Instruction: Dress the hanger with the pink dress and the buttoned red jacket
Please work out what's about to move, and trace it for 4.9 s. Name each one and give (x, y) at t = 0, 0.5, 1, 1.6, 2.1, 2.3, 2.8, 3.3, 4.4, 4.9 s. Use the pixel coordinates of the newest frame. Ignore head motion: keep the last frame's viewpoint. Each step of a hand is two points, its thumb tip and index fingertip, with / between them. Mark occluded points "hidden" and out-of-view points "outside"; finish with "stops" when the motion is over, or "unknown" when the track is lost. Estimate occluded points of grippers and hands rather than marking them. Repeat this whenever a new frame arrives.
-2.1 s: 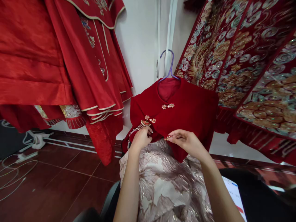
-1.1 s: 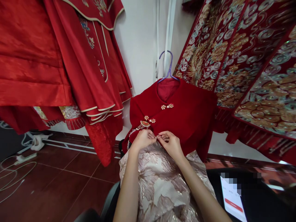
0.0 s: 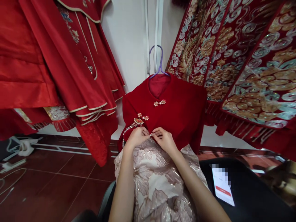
red velvet buttoned jacket: (166, 113) (165, 114) (165, 114) (165, 114) (165, 114) (164, 114) (165, 115) (171, 111) (171, 92) (166, 93)
left hand: (149, 137)/(149, 135) (129, 116)/(134, 121) (147, 137)/(148, 135) (151, 136)/(148, 136) (142, 118)/(144, 117) (143, 118)/(145, 117) (144, 111)/(151, 114) (164, 104)/(161, 103) (149, 97)/(147, 103) (142, 96)/(140, 100)
right hand: (153, 134)/(153, 133) (178, 121)/(182, 118) (160, 132)/(158, 131) (153, 137)/(155, 137) (160, 142)/(161, 142) (159, 142)/(160, 142) (162, 143)/(163, 143) (185, 138)/(185, 138) (168, 99)/(183, 94) unknown

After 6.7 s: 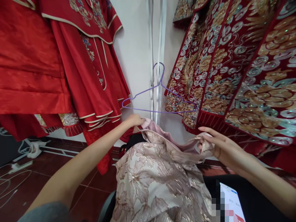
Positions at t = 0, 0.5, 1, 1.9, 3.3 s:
purple hanger: (160, 85) (160, 85) (159, 85) (154, 85) (161, 84)
left hand: (145, 123)/(142, 123) (141, 113)/(142, 109) (145, 115)/(149, 104) (137, 118)/(136, 113) (148, 114)/(149, 110)
right hand: (204, 136)/(199, 128) (218, 132)/(210, 118) (210, 123)/(209, 109) (209, 119)/(209, 105) (187, 101)/(190, 103)

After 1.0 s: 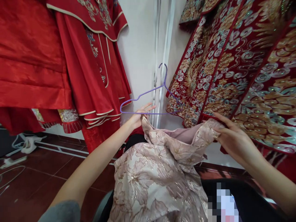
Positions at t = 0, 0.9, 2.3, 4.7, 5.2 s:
red velvet buttoned jacket: (137, 131) (137, 131) hidden (136, 130) (140, 126)
left hand: (147, 115)/(152, 104) (139, 118)/(138, 113) (150, 114)/(151, 111) (146, 122)/(146, 119) unknown
right hand: (214, 127)/(213, 113) (213, 123)/(213, 109) (190, 103)/(193, 105) unknown

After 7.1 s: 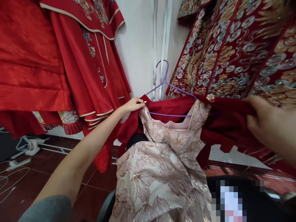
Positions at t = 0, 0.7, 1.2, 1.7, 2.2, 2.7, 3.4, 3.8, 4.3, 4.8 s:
red velvet buttoned jacket: (172, 109) (179, 118) (170, 117) (170, 122) (170, 123) (170, 123) (171, 123) (170, 122) (169, 122) (167, 119)
left hand: (145, 105)/(142, 109) (145, 110)/(144, 107) (169, 113)/(171, 113) (166, 118)/(164, 111) (165, 119)/(165, 113) (166, 116)/(167, 113) (170, 114)/(168, 113) (170, 114)/(170, 115) (166, 134)/(164, 126) (148, 138)/(156, 126)
right hand: (238, 117)/(241, 109) (159, 126)/(162, 129) (184, 117)/(186, 105) (172, 114)/(172, 112) (173, 113)/(171, 111) (173, 112)/(170, 109) (171, 112)/(174, 107) (171, 113)/(174, 106) (167, 142)/(175, 127) (214, 127)/(219, 126)

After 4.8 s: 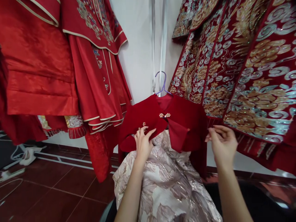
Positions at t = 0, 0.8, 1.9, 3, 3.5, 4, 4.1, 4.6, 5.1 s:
red velvet buttoned jacket: (166, 122) (169, 125) (169, 127) (170, 127) (168, 126) (168, 126) (168, 125) (167, 128) (167, 128)
left hand: (149, 141)/(156, 130) (181, 152)/(178, 148) (180, 153)/(176, 142) (151, 133)/(147, 127) (148, 132)/(148, 127) (149, 129)/(150, 127) (149, 129)/(150, 128) (147, 139)/(146, 130) (140, 147)/(139, 142)
right hand: (209, 128)/(214, 127) (200, 142)/(199, 136) (180, 138)/(180, 131) (174, 141)/(172, 138) (154, 129)/(153, 127) (153, 127)/(151, 126) (153, 128)/(151, 127) (161, 136)/(157, 134) (160, 146)/(160, 143)

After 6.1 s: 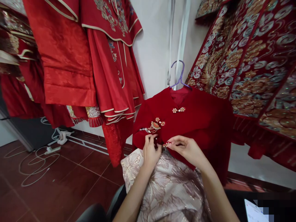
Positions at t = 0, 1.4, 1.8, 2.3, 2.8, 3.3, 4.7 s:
left hand: (157, 145)/(159, 137) (163, 143)/(163, 140) (161, 143)/(162, 141) (159, 142)/(160, 136) (161, 143)/(161, 139) (164, 145)/(164, 143) (164, 146)/(164, 145)
right hand: (169, 145)/(169, 142) (165, 141)/(165, 140) (165, 141)/(165, 140) (168, 143)/(168, 141) (189, 139)/(189, 134) (170, 144)/(170, 142) (168, 147)/(169, 146)

